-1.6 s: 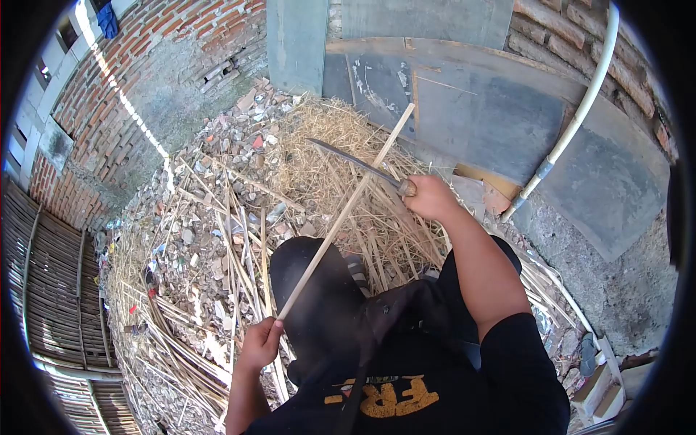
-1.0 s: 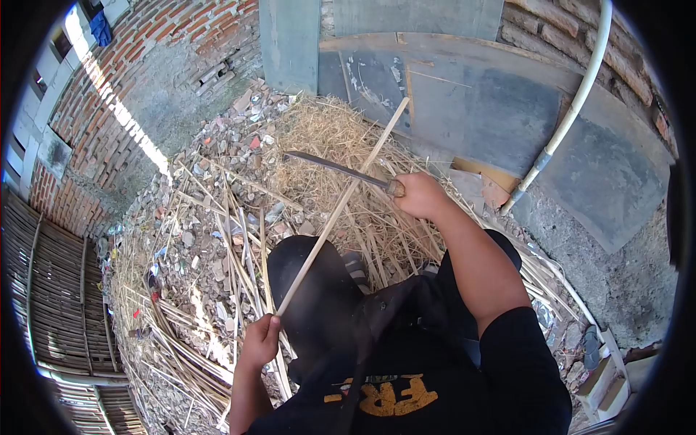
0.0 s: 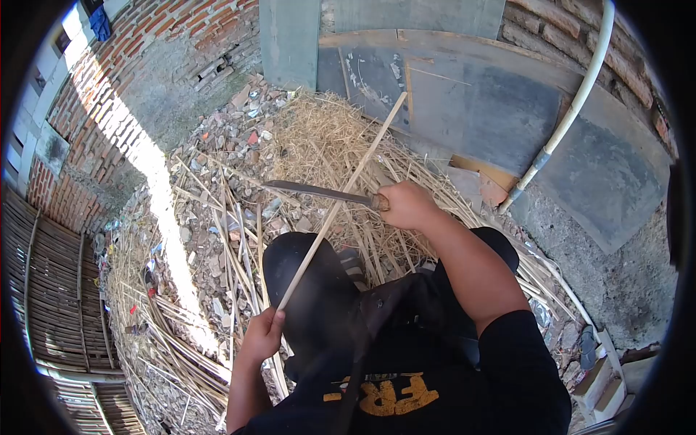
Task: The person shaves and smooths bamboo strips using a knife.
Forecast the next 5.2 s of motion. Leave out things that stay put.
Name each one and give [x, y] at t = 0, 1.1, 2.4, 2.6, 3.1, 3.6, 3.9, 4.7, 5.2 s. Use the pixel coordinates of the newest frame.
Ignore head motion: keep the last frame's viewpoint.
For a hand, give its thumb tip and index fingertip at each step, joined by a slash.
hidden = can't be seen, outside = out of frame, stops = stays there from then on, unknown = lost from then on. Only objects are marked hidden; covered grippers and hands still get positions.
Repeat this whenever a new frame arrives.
long knife with wooden handle: [333, 195] [323, 219] [359, 159] [369, 138] [339, 183] [336, 196] [338, 189] [332, 199] [339, 179]
thin bamboo strip: [332, 217] [335, 209] [339, 225] [339, 224] [339, 216] [333, 235] [335, 218] [328, 217] [327, 213]
left hand: [283, 311]/[278, 326] [282, 309]/[282, 328] [278, 324]/[275, 343] [279, 324]/[277, 340] [284, 319]/[279, 327] [281, 314]/[274, 321] stops
right hand: [388, 213]/[386, 205] [381, 222]/[376, 212] [402, 189]/[402, 178] [405, 181]/[406, 170] [392, 202]/[390, 187] [393, 207]/[388, 197] [394, 204]/[392, 189] [390, 213]/[387, 203] [387, 205]/[388, 197]

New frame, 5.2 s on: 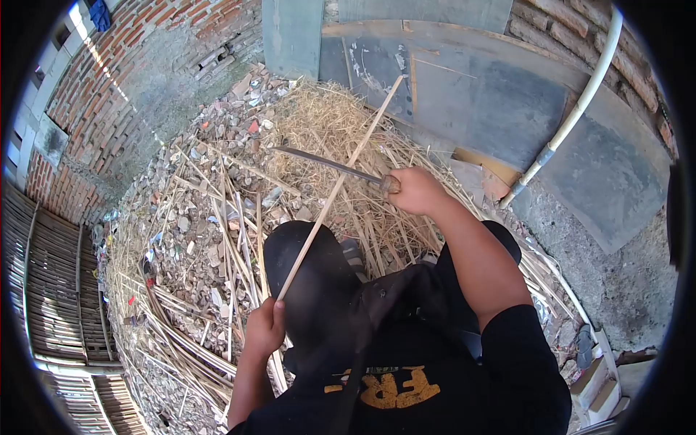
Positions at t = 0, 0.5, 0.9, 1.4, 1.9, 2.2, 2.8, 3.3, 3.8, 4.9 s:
long knife with wooden handle: [343, 169] [337, 175] [346, 166] [351, 149] [349, 154] [350, 156] [357, 140] [343, 167] [339, 182] [333, 190]
right hand: [390, 196]/[391, 188] [383, 202]/[386, 193] [392, 192]/[392, 186] [391, 187]/[392, 178] [393, 183]/[400, 166] [398, 184]/[405, 173] [398, 176]/[398, 167] [395, 193]/[395, 183] [393, 198]/[392, 187] [395, 206]/[390, 191]

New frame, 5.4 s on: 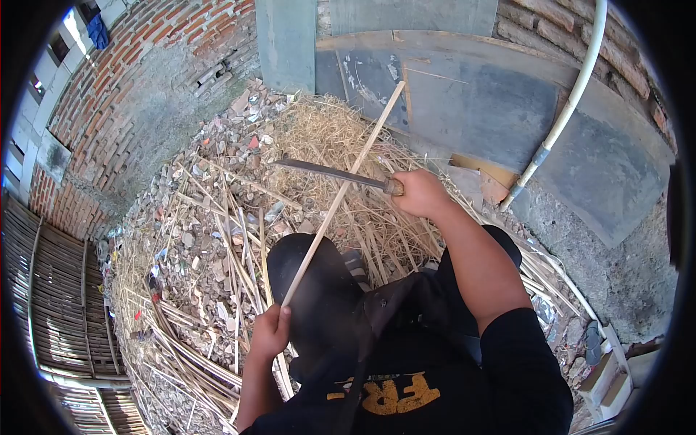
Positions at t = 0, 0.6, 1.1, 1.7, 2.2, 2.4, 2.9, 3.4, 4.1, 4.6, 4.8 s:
long knife with wooden handle: [346, 175] [345, 166] [331, 204] [333, 203] [329, 212] [375, 152] [351, 165] [339, 194] [343, 176] [358, 158] [335, 196]
thin bamboo strip: [334, 209] [333, 210] [332, 209] [333, 211] [337, 208] [330, 218] [329, 201] [332, 221] stops
right hand: [398, 198]/[398, 190] [389, 195]/[391, 186] [389, 214]/[390, 204] [392, 206]/[391, 195] [391, 215]/[385, 202] [401, 182]/[404, 172] [400, 189]/[404, 175] [395, 206]/[393, 195] [388, 203]/[389, 195] [399, 192]/[401, 184] [389, 215]/[389, 205]

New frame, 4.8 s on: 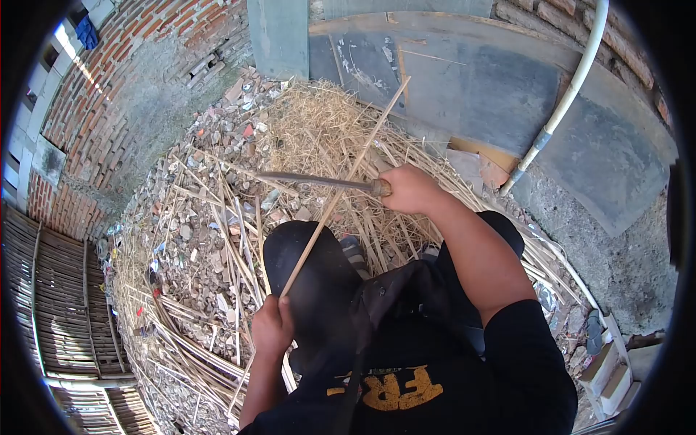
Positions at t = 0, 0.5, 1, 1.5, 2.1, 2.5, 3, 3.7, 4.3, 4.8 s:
long knife with wooden handle: [329, 182] [344, 157] [340, 153] [321, 199] [336, 166] [330, 178] [325, 183] [325, 183] [346, 149] [354, 150]
thin bamboo strip: [331, 208] [328, 213] [325, 216] [329, 212] [329, 210] [330, 209] [328, 207] [328, 208] [326, 207] [324, 221]
right hand: [386, 200]/[386, 190] [391, 186]/[392, 175] [386, 186]/[387, 178] [379, 207]/[379, 198] [386, 194]/[386, 185] [384, 197]/[385, 191] [383, 203]/[381, 194] [379, 203]/[380, 193] [394, 181]/[392, 173] [398, 179]/[396, 172]

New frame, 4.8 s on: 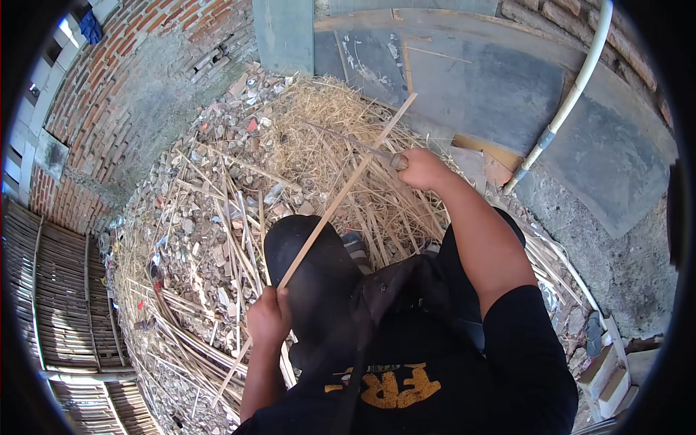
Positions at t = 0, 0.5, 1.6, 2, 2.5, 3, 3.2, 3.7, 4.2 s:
long knife with wooden handle: [359, 145] [359, 140] [369, 127] [357, 144] [407, 108] [495, 57] [501, 65] [504, 71] [494, 71]
thin bamboo strip: [327, 215] [328, 210] [331, 211] [328, 209] [332, 210] [310, 142] [330, 125] [339, 116] [277, 124]
left hand: [284, 288]/[276, 301] [283, 287]/[276, 299] [281, 295]/[275, 306] [282, 295]/[277, 300] [279, 295]/[274, 299] [255, 296]/[255, 301] [252, 296]/[251, 301] [253, 305]/[256, 304] [245, 292]/[256, 295]
right hand: [402, 174]/[400, 167] [404, 169]/[403, 160] [412, 166]/[412, 157] [407, 170]/[405, 160] [421, 140]/[425, 134] [454, 107]/[462, 114] [460, 104]/[470, 113] [461, 106]/[470, 115] [456, 109]/[465, 117]

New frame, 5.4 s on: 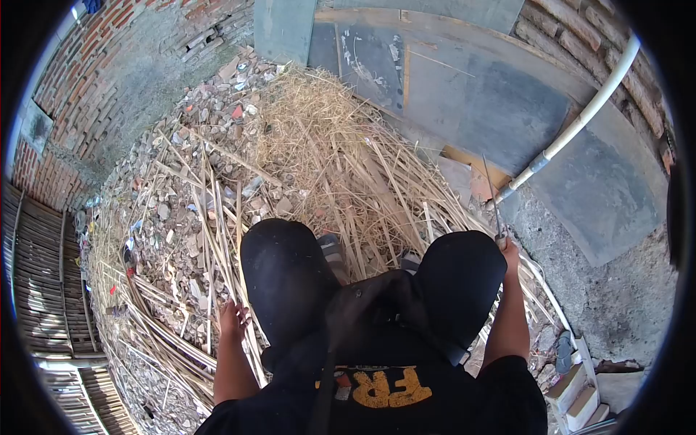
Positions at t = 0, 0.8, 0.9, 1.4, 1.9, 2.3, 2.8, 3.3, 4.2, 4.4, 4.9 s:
long knife with wooden handle: [495, 207] [486, 224] [485, 225] [480, 234] [473, 228] [474, 228] [465, 236] [488, 226] [555, 191] [592, 196] [646, 246]
flat bamboo strip: hidden hidden hidden hidden hidden hidden hidden hidden [516, 206] [544, 221] [520, 252]
left hand: [231, 298]/[234, 299] [276, 295]/[279, 297] [278, 293]/[282, 295] [284, 293]/[287, 296] [283, 297]/[286, 300] [284, 297]/[287, 302] [289, 298]/[293, 302] [266, 317]/[265, 320] [235, 288]/[244, 290] [227, 272]/[231, 273] [289, 256]/[257, 216]
right hand: [490, 242]/[496, 242] [463, 277]/[469, 278] [464, 276]/[470, 276] [484, 260]/[490, 257] [486, 250]/[488, 245] [486, 248]/[487, 245] [481, 267]/[482, 259] [483, 269]/[488, 263] [567, 236]/[574, 229] [610, 266]/[617, 253] [632, 344]/[643, 336]

